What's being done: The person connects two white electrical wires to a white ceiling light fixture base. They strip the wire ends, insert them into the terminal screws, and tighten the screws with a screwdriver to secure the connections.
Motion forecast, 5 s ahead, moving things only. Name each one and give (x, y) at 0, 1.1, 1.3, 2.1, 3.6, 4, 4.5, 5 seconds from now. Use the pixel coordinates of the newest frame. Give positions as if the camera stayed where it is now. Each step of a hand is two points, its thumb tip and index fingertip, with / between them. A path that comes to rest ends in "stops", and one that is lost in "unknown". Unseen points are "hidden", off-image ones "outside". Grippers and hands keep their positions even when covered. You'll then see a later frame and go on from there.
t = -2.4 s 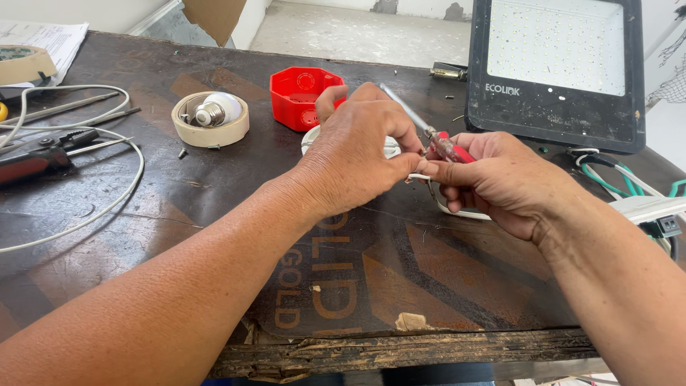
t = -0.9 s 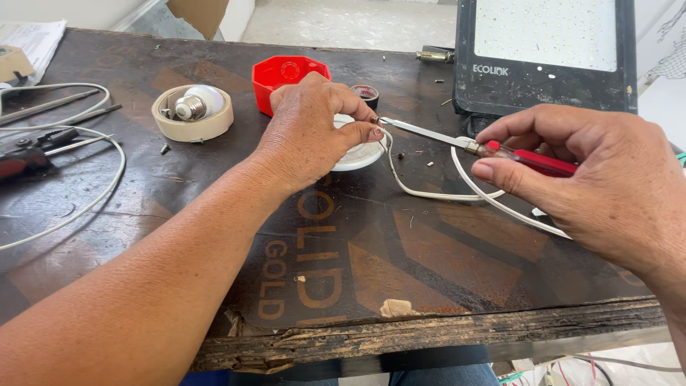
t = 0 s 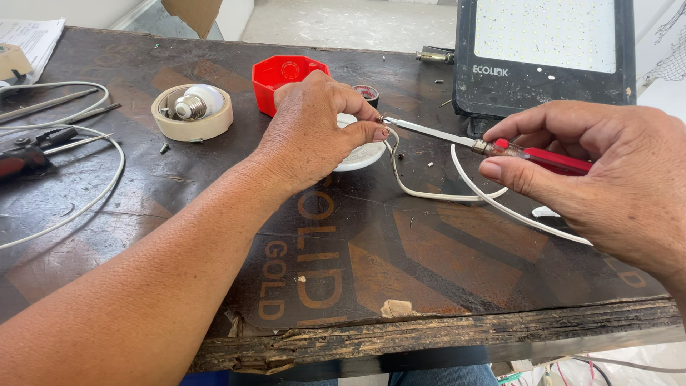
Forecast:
red-handled screwdriver: (491, 148) (480, 150) (478, 147) (475, 146) (470, 148) (468, 148) (469, 151) (479, 146)
round white light fixture base: (360, 153) (360, 153) (361, 144) (351, 133) (358, 119) (363, 118) (362, 126) (357, 123)
left hand: (390, 139)/(378, 132) (388, 139)/(377, 131) (366, 131)/(372, 107) (344, 132)/(338, 118) (346, 126)/(353, 106) (354, 122)/(356, 107) (355, 126)/(361, 115) (342, 117)/(344, 113)
right hand: (490, 174)/(498, 151) (483, 159)/(485, 159) (481, 159)/(479, 158) (480, 162)/(480, 162) (469, 162)/(474, 161) (469, 159)/(474, 160) (471, 165)/(478, 165) (486, 157)/(483, 156)

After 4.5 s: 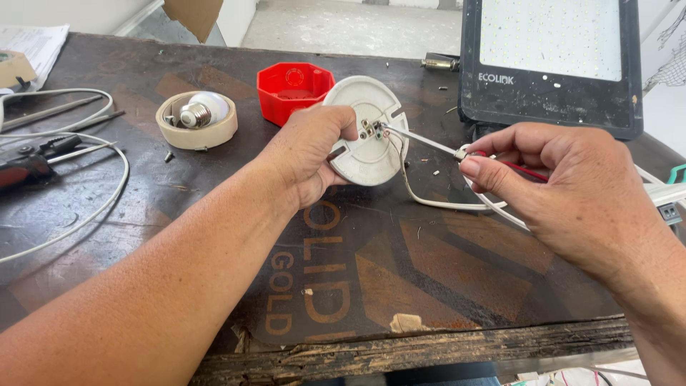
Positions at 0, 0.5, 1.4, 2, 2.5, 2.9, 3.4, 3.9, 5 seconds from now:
red-handled screwdriver: (472, 155) (483, 150) (491, 177) (420, 230) (393, 217) stops
round white light fixture base: (364, 131) (358, 127) (278, 117) stops
white two-core electrical wire: (426, 202) (425, 197) (425, 189) (418, 190) (414, 189) (413, 187) (414, 187) (417, 190) (417, 171)
left hand: (356, 130)/(362, 118) (343, 121)/(345, 117) (369, 104)/(385, 100) (379, 122)/(385, 113) (389, 121)/(395, 106) (384, 122)/(388, 114) (384, 117)/(388, 112) (383, 124)/(383, 118) (381, 104)/(375, 114)
right hand: (474, 169)/(481, 169) (489, 162)/(486, 160) (495, 190)/(493, 179) (424, 250)/(424, 224) (409, 95)/(407, 94) (394, 119)/(387, 116) (393, 121)/(389, 127) (395, 122)/(390, 128) (389, 117)/(391, 118)

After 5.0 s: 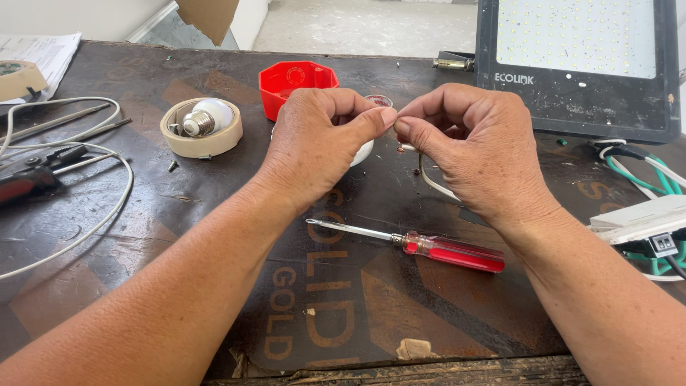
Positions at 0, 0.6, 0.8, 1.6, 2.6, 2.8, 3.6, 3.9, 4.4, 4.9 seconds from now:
round white light fixture base: (360, 152) (360, 152) (360, 152) (363, 122) (374, 116) (368, 114) (384, 132) (384, 124) (386, 122) (392, 106)
white two-core electrical wire: (433, 184) (429, 186) (425, 191) (426, 198) (435, 193) (436, 193) (433, 203) (432, 200) (435, 199) (433, 194)
left hand: (392, 113)/(386, 123) (390, 104)/(387, 125) (390, 108)/(385, 128) (360, 125)/(338, 105) (353, 101)/(366, 103) (330, 70)/(354, 80) (359, 76)/(395, 96) (354, 71)/(390, 89) (354, 65)/(391, 86) (347, 53)/(386, 61)
right hand: (402, 126)/(404, 127) (401, 118)/(405, 113) (400, 121)/(404, 115) (408, 123)/(402, 116) (422, 104)/(422, 103) (430, 97)/(430, 97) (401, 128)/(407, 122) (404, 120)/(410, 114) (408, 121)/(410, 113) (416, 105)/(445, 72)

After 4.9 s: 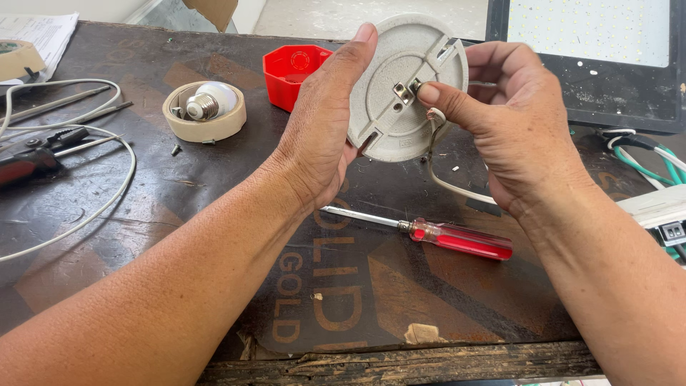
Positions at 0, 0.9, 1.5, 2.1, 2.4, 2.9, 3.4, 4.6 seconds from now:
round white light fixture base: (405, 89) (407, 105) (396, 107) (390, 120) (381, 125) (387, 127) (365, 91) (365, 101)
white two-core electrical wire: (442, 183) (430, 192) (431, 194) (437, 200) (439, 199) (438, 200) (459, 176) (454, 182)
left hand: (358, 34)/(396, 46) (383, 51)/(402, 89) (375, 53)/(393, 64) (348, 66)/(384, 89) (340, 71)/(375, 100) (347, 75)/(384, 101) (300, 40)/(344, 60) (306, 50)/(339, 73)
right hand: (427, 91)/(456, 58) (426, 108)/(419, 98) (409, 108)/(424, 95) (424, 107)/(415, 96) (401, 164)/(438, 96) (417, 122)/(416, 107) (472, 66)/(474, 59) (460, 73)/(460, 66)

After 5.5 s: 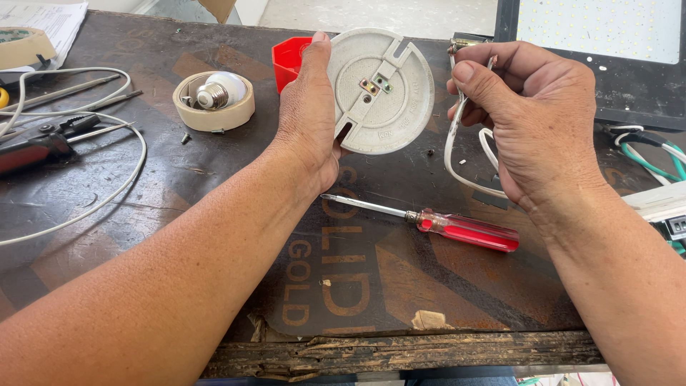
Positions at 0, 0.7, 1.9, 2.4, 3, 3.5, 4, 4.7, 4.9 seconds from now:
round white light fixture base: (376, 91) (386, 100) (374, 99) (369, 93) (305, 52) (230, 36) (232, 43) (237, 45) (238, 43)
white two-core electrical wire: (454, 175) (439, 193) (449, 180) (452, 178) (455, 177) stops
left hand: (319, 41)/(348, 63) (337, 43)/(375, 67) (313, 83)/(364, 90) (319, 100)/(378, 109) (318, 27)/(353, 26) outside/(296, 24) (321, 8)/(305, 46) (332, 2)/(319, 52) (337, 4)/(317, 52)
right hand: (458, 69)/(457, 63) (427, 100)/(425, 92) (451, 73)/(450, 65) (456, 69)/(455, 62) stops

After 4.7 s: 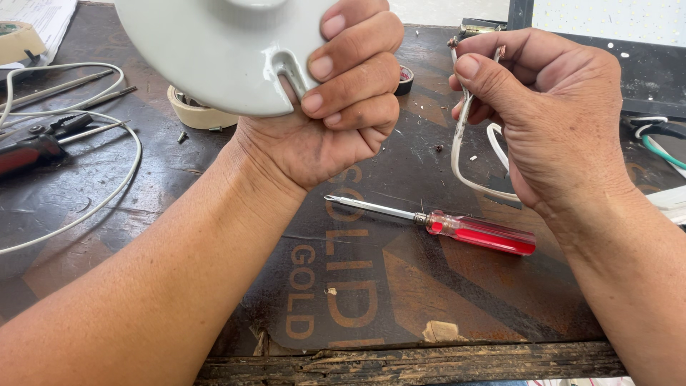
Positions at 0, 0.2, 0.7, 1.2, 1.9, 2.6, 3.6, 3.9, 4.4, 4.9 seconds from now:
round white light fixture base: (230, 41) (231, 39) (232, 44) (235, 46) (258, 48) (368, 78) (376, 71) (371, 74) (369, 83) (377, 77)
left hand: outside/(315, 46) outside/(314, 45) (332, 0)/(314, 50) (334, 2)/(316, 51) outside/(345, 16) (308, 16)/(347, 30) outside/(343, 24) (300, 8)/(340, 26) (301, 30)/(339, 41) (311, 16)/(344, 34)
right hand: (463, 62)/(461, 55) (463, 61)/(461, 54) (463, 59)/(463, 51) (465, 58)/(466, 52) (463, 56)/(464, 51) (469, 59)/(469, 53) (458, 66)/(459, 59) (458, 67)/(459, 59) (449, 70)/(448, 62) (459, 61)/(460, 54)

